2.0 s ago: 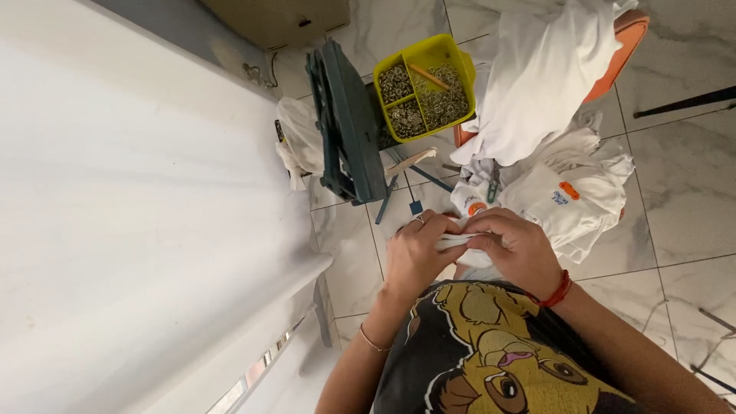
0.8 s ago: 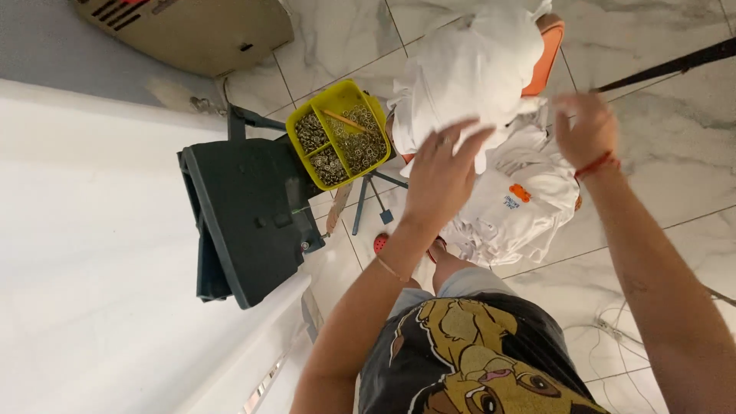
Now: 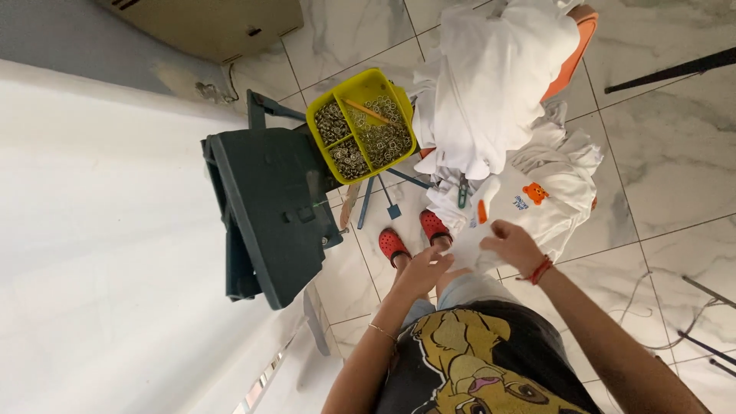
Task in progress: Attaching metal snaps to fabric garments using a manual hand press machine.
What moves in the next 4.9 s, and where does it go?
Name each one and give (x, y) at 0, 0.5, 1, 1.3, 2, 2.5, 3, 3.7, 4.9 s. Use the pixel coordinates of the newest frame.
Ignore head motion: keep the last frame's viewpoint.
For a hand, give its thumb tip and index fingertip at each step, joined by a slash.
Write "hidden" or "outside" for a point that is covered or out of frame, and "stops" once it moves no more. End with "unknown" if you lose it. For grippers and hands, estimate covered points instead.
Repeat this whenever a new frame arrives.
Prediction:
white baby garment: (474, 228) (389, 255) (343, 309) (324, 297) (319, 315) (294, 333) (306, 334) (302, 309) (305, 298)
left hand: (455, 255)/(441, 248) (402, 293)/(401, 256) (317, 313)/(302, 301) (334, 310)/(337, 306) (325, 329)/(321, 320) (303, 352)/(294, 357) (312, 343)/(300, 346) (313, 328)/(308, 328) (300, 300)/(311, 293)
right hand: (479, 245)/(485, 239) (425, 275)/(415, 223) (365, 315)/(371, 305) (347, 334)/(323, 312) (324, 177)/(332, 182) (317, 254)/(317, 254) (326, 247)/(320, 228) (372, 151)/(381, 150) (317, 241)/(320, 238)

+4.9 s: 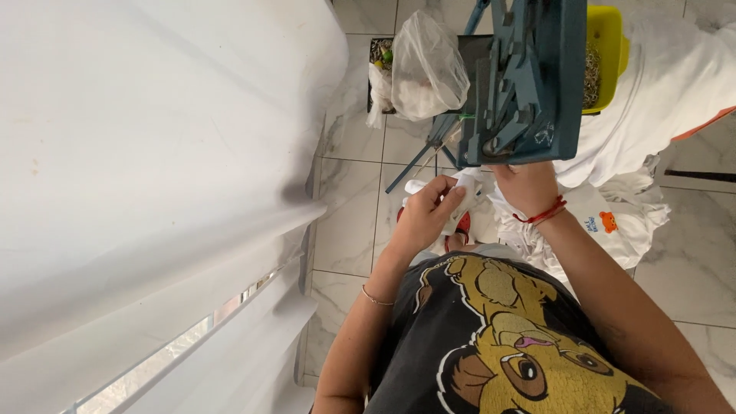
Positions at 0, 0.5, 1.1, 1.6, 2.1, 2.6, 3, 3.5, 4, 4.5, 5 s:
white baby garment: (458, 195) (470, 186) (456, 167) (459, 170) (459, 187) (485, 206) (474, 201) (478, 209) (473, 214) (472, 215) (464, 210)
left hand: (458, 194)/(462, 195) (462, 164)/(464, 168) (458, 163)/(453, 170) (457, 156)/(453, 163) (446, 181)/(440, 196) (472, 181)/(470, 199) (465, 185)/(467, 199) (467, 191)/(470, 205) (460, 192)/(462, 207) (458, 192)/(460, 209) (450, 189)/(457, 200)
right hand: (486, 148)/(489, 148) (483, 158)/(488, 154) (473, 144)/(488, 139) (475, 143)/(484, 139) (459, 201)/(466, 203) (539, 59)/(544, 63) (541, 22)/(550, 30) (541, 30)/(549, 22) (539, 28)/(548, 50) (541, 35)/(554, 53) (483, 168)/(488, 173)

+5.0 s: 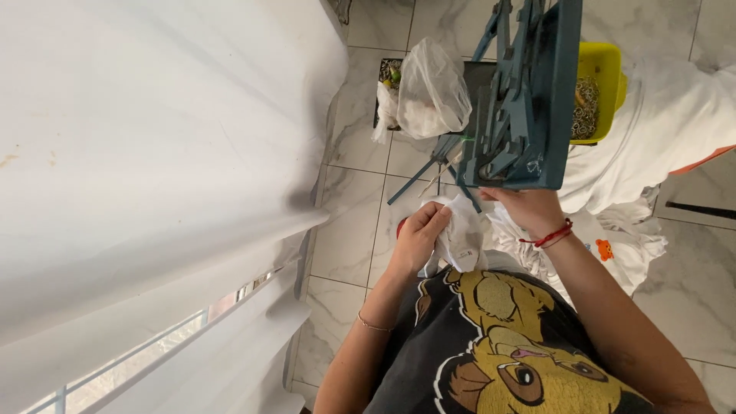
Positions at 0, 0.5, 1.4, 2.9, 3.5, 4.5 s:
white baby garment: (460, 232) (463, 230) (463, 233) (456, 233) (456, 222) (465, 213)
left hand: (449, 210)/(455, 222) (452, 213)/(456, 223) (464, 213)/(455, 233) (451, 205)/(454, 213) (458, 210)/(460, 211) (460, 189)/(459, 189)
right hand: (482, 192)/(487, 197) (490, 189)/(489, 180) (549, 115)/(555, 118) (529, 146)/(535, 169) (499, 163)/(504, 176) (478, 183)/(482, 184)

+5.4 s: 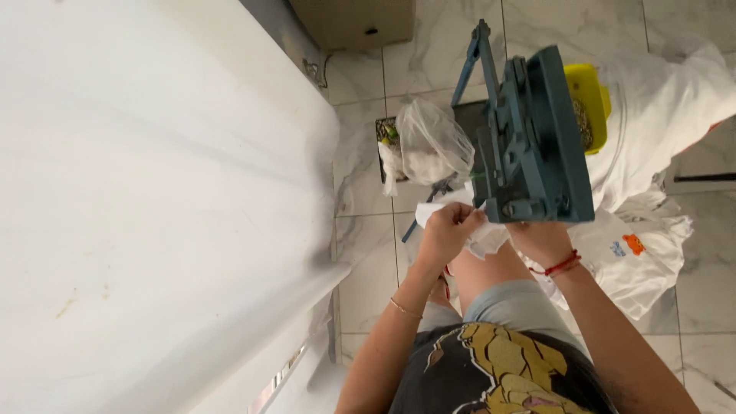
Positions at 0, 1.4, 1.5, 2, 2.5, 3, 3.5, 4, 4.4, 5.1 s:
white baby garment: (483, 230) (522, 282) (534, 278) (544, 272) (530, 289) (485, 312) (445, 258) (466, 288) (488, 275) (494, 272)
left hand: (481, 218)/(476, 224) (512, 255)/(516, 251) (518, 257)/(520, 256) (546, 270)/(538, 260) (511, 253)/(508, 266) (482, 262)/(476, 268) (457, 313)/(456, 274) (472, 317)/(473, 306) (501, 280)/(476, 273) (477, 286)/(460, 266)
right hand: (494, 204)/(499, 208) (529, 273)/(515, 261) (537, 262)/(527, 260) (543, 257)/(543, 249) (537, 290)/(532, 292) (527, 345)/(536, 369) (499, 294)/(479, 246) (490, 345)/(467, 305) (499, 327)/(497, 317) (536, 281)/(535, 257)

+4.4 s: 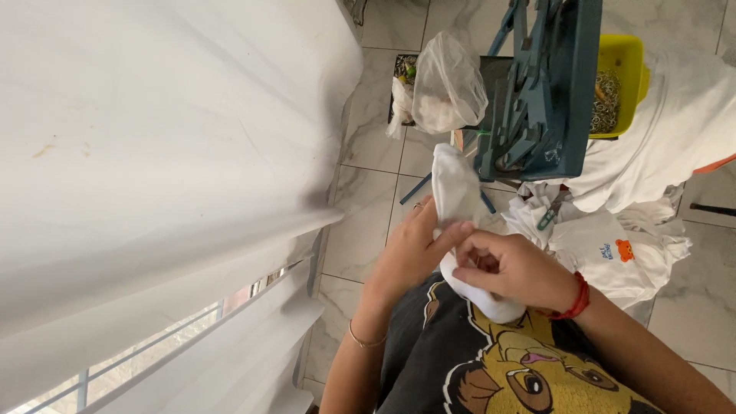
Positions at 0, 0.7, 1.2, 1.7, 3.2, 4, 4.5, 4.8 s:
white baby garment: (460, 224) (467, 222) (461, 234) (469, 251) (492, 230) (497, 213) (485, 205) (480, 206)
left hand: (469, 228)/(449, 220) (446, 230)/(435, 208) (446, 216)/(462, 217) (457, 280)/(465, 261) (496, 237)/(497, 216) (501, 227)/(502, 220) (492, 224)/(492, 220) (486, 227)/(490, 223)
right hand: (457, 276)/(458, 267) (505, 240)/(511, 217) (485, 242)/(485, 236) (485, 250)/(483, 248) (501, 231)/(495, 235) (538, 195)/(531, 178) (544, 103)/(551, 108) (545, 101)/(546, 105)

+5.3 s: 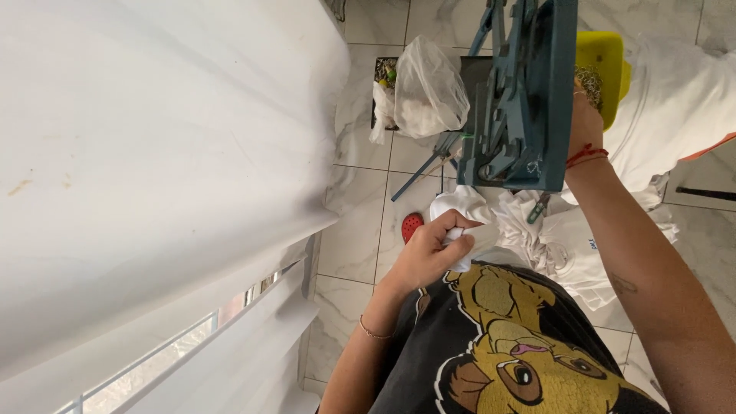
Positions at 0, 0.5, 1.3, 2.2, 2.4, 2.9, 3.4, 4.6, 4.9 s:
white baby garment: (462, 224) (461, 220) (462, 221) (456, 227) (454, 230) (466, 231) (469, 201) (467, 195) (469, 201)
left hand: (468, 243)/(472, 238) (467, 240)/(470, 233) (467, 238)/(473, 236) (460, 244)/(465, 237) (461, 245)/(466, 238) (465, 234)/(470, 227) (461, 180)/(460, 180) (461, 181)/(458, 181) (472, 193)/(468, 192)
right hand: (519, 106)/(519, 102) (474, 162)/(464, 156) (563, 116)/(564, 124) (493, 157)/(490, 159) (486, 164)/(482, 164) (486, 206)/(475, 210) (476, 169)/(481, 171) (476, 170)/(487, 172) (478, 191)/(499, 200)

